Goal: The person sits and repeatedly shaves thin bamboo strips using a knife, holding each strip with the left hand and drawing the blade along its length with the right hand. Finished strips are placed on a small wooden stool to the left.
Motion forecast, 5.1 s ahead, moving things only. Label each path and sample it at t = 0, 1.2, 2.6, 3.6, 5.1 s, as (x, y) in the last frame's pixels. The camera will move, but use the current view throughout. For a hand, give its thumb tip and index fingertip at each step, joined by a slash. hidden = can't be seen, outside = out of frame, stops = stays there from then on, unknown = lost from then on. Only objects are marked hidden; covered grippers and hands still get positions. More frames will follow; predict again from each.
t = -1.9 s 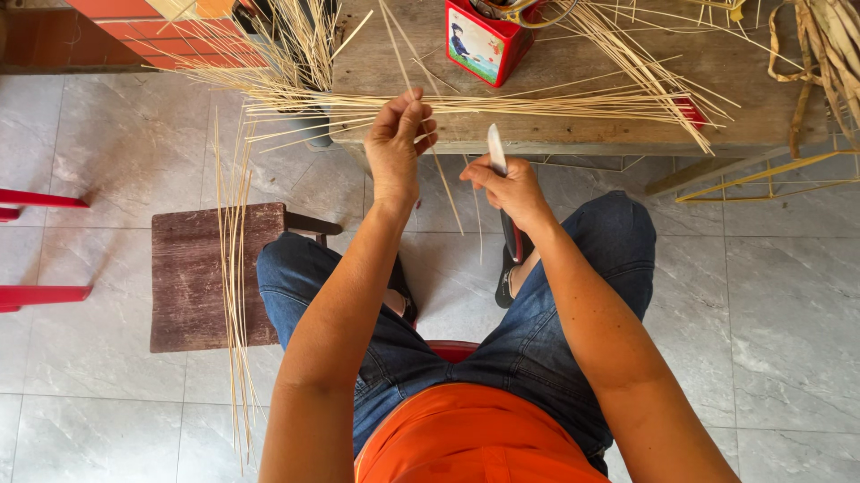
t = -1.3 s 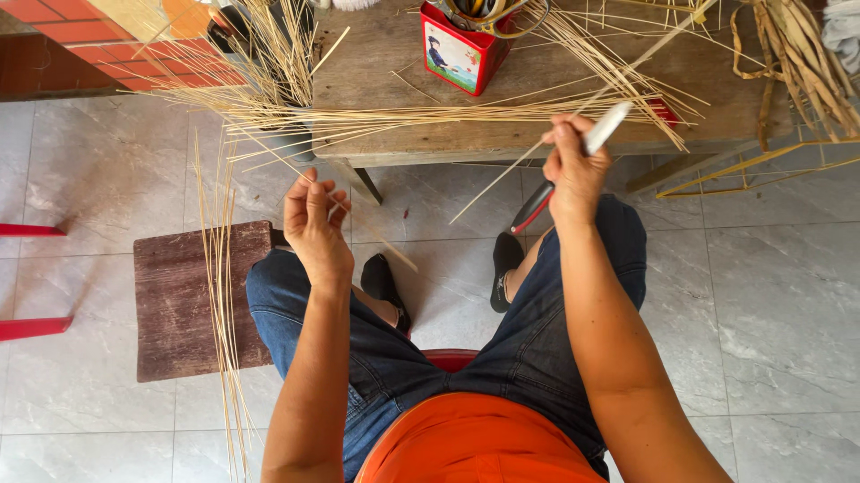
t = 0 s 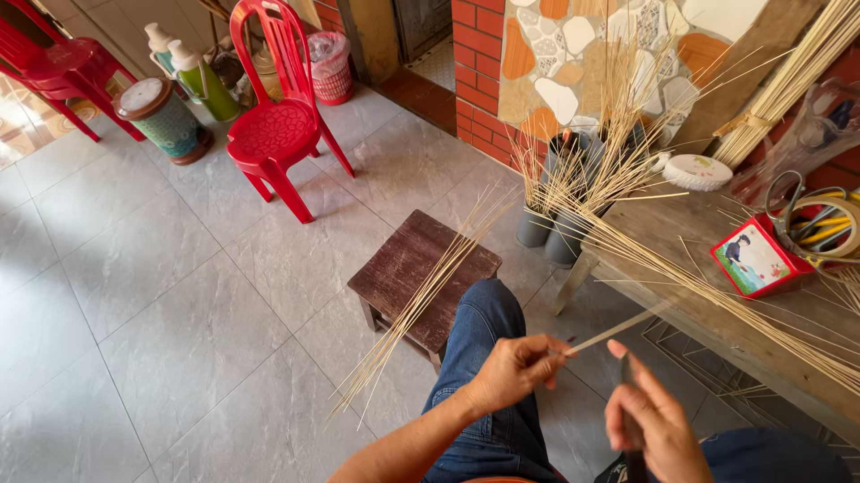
knife with black and red handle: (630, 419) outside (653, 463) outside outside
thin bamboo strip: (611, 331) (646, 437) (657, 422) (548, 381) (637, 416)
left hand: (563, 359)/(573, 355) (505, 425)/(515, 423) (574, 434)/(584, 434) (487, 390)/(499, 390) (480, 382)/(492, 389)
right hand: (626, 386)/(613, 352) (808, 476)/(794, 448) (649, 449)/(639, 416) outside outside

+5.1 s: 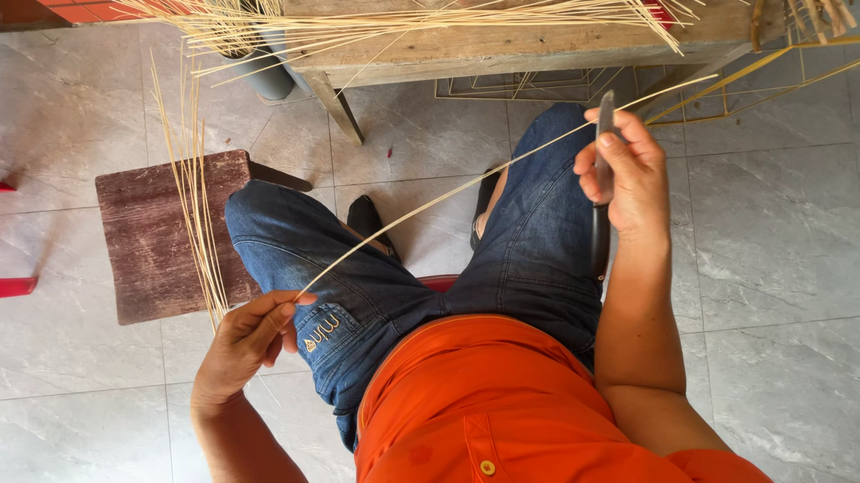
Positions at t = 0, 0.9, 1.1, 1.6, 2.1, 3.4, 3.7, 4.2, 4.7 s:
knife with black and red handle: (602, 185) (438, 245) (455, 230) (568, 189) (450, 243) (482, 237) (462, 246) (459, 218) (482, 215)
thin bamboo strip: (437, 201) (430, 195) (431, 200) (477, 183) (448, 191) (438, 190) (413, 193) (456, 186) (459, 178)
left hand: (290, 306)/(309, 297) (398, 254)/(403, 236) (401, 258)/(405, 239) (390, 265)/(400, 253) (409, 248)/(418, 233) (417, 244)/(432, 235) (404, 229)/(421, 221) (413, 239)/(421, 228) (406, 243)/(416, 239)
right hand: (602, 132)/(592, 118) (428, 240)/(402, 216) (446, 222)/(423, 200) (555, 142)/(544, 111) (443, 237)/(419, 213) (464, 208)/(450, 178) (457, 236)/(434, 214) (450, 217)/(434, 190) (465, 197)/(448, 183)

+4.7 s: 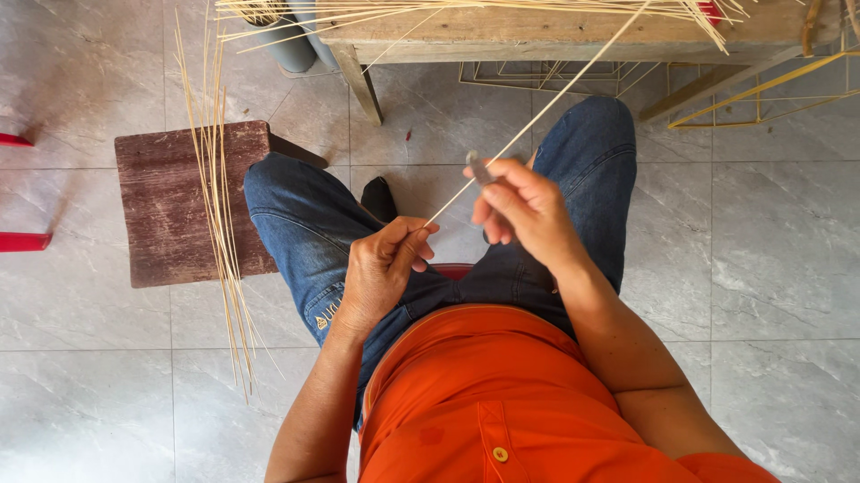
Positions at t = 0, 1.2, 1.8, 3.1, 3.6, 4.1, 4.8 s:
knife with black and red handle: (504, 208) (469, 226) (556, 190) (461, 237) (575, 190) (503, 202) (514, 227)
thin bamboo strip: (484, 168) (480, 170) (450, 177) (480, 180) (501, 183) (427, 191) (184, 207)
left hand: (425, 231)/(435, 228) (430, 233)/(440, 224) (412, 245)/(429, 233) (421, 252)/(439, 247) (381, 282)/(398, 280) (374, 269)/(387, 266) (212, 305)/(212, 294)
right hand: (489, 188)/(472, 173) (464, 223)/(444, 195) (547, 147)/(544, 104) (457, 231)/(437, 210) (568, 146)/(554, 134) (492, 177)/(477, 152) (491, 184)/(476, 175)

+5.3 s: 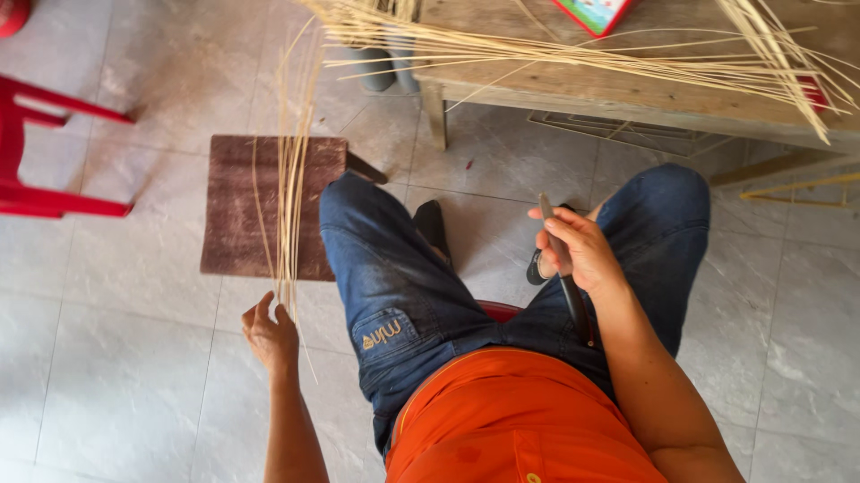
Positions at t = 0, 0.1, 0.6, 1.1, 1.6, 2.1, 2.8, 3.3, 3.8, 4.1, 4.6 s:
knife with black and red handle: (564, 268) (565, 268) (536, 261) (535, 256) (532, 252) (531, 252) (535, 248) (539, 227) (617, 242) (694, 252) (594, 267)
thin bamboo strip: hidden hidden hidden hidden outside outside outside (561, 170) (549, 212) (538, 236) (511, 205)
left hand: (278, 310)/(270, 296) (276, 299)/(267, 285) (454, 101)/(459, 84) (536, 45)/(537, 36) outside outside outside (510, 209)/(513, 210) (473, 258)/(483, 254) (429, 284)/(442, 277) (436, 277)/(449, 267)
right hand: (549, 222)/(533, 215) (550, 219)/(534, 213) (518, 218)/(503, 212) (518, 212)/(503, 207) (515, 208)/(501, 203) (515, 207)/(501, 203) (528, 198)/(511, 192) (537, 228)/(520, 193) (612, 205)/(595, 190) (713, 203)/(701, 186) (579, 250)/(569, 206)

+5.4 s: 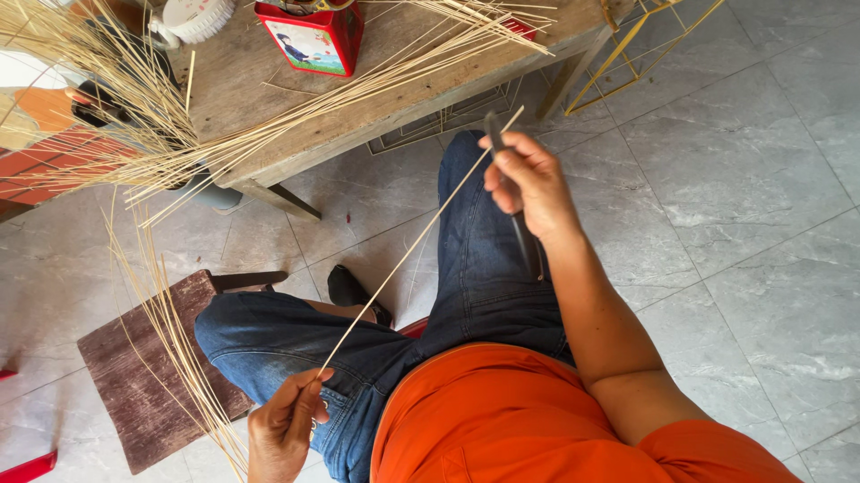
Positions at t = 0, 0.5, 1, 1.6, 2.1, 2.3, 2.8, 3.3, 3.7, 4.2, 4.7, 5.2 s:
knife with black and red handle: (515, 199) (441, 267) (444, 241) (441, 241) (443, 238) (446, 241) (428, 248) (426, 236) (440, 212) (571, 144) (424, 228) (450, 218)
thin bamboo strip: (396, 271) (366, 255) (394, 255) (395, 258) (398, 263) (400, 264) (374, 256) (383, 254) (391, 251) (342, 258) (399, 256) (340, 273)
left hand: (316, 386)/(325, 372) (333, 346)/(342, 331) (351, 353)/(360, 340) (360, 332)/(362, 313) (363, 341)/(369, 324) (365, 344)/(371, 326) (355, 313)/(362, 295) (359, 319)/(367, 302) (363, 322)/(373, 309) (320, 335)/(332, 320) (352, 336)/(360, 321) (319, 351)/(325, 334)
right hand: (498, 152)/(483, 146) (415, 265)/(385, 246) (427, 228)/(405, 213) (427, 230)/(408, 222) (428, 222)/(410, 217) (429, 222)/(410, 216) (418, 243)/(406, 189) (417, 231)/(396, 201) (433, 210)/(416, 182) (579, 89)/(593, 47) (413, 221)/(398, 205) (430, 210)/(411, 177)

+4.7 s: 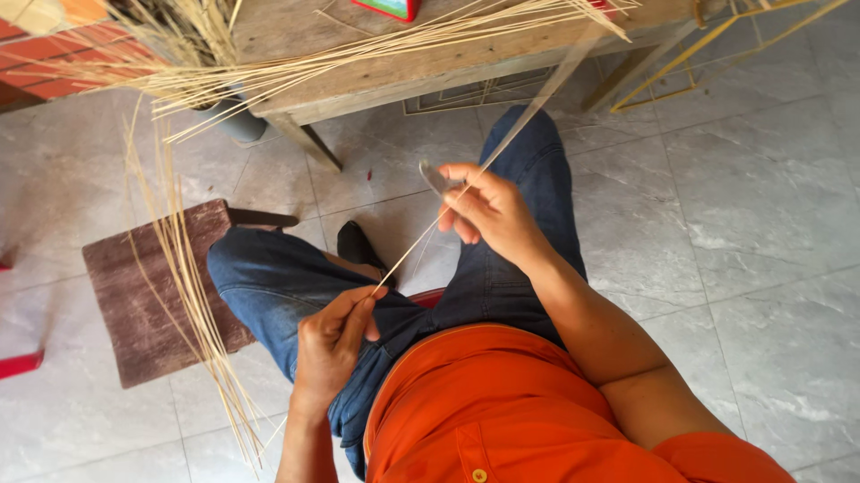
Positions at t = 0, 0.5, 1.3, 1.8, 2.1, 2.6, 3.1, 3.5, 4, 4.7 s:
knife with black and red handle: (460, 204) (491, 198) (583, 126) (436, 238) (505, 172) (481, 200) (459, 211) (492, 202) (464, 228) (498, 189)
thin bamboo strip: (430, 228) (365, 235) (407, 251) (407, 212) (411, 222) (340, 227) (413, 219) (425, 202) (407, 211) (412, 210)
left hand: (369, 302)/(379, 288) (332, 310)/(340, 294) (342, 334)/(351, 321) (368, 298)/(379, 290) (347, 316)/(361, 307) (318, 303)/(332, 291) (356, 305)/(370, 298) (350, 319)/(364, 309) (371, 287)/(385, 273) (369, 291)/(385, 281)
right hand: (451, 194)/(437, 175) (473, 186)/(458, 147) (598, 60)/(603, 27) (421, 227)/(396, 208) (488, 152)/(470, 138) (466, 185)/(444, 151) (442, 197)/(423, 188) (472, 170)/(454, 149) (442, 204)/(434, 159) (490, 156)/(491, 120)

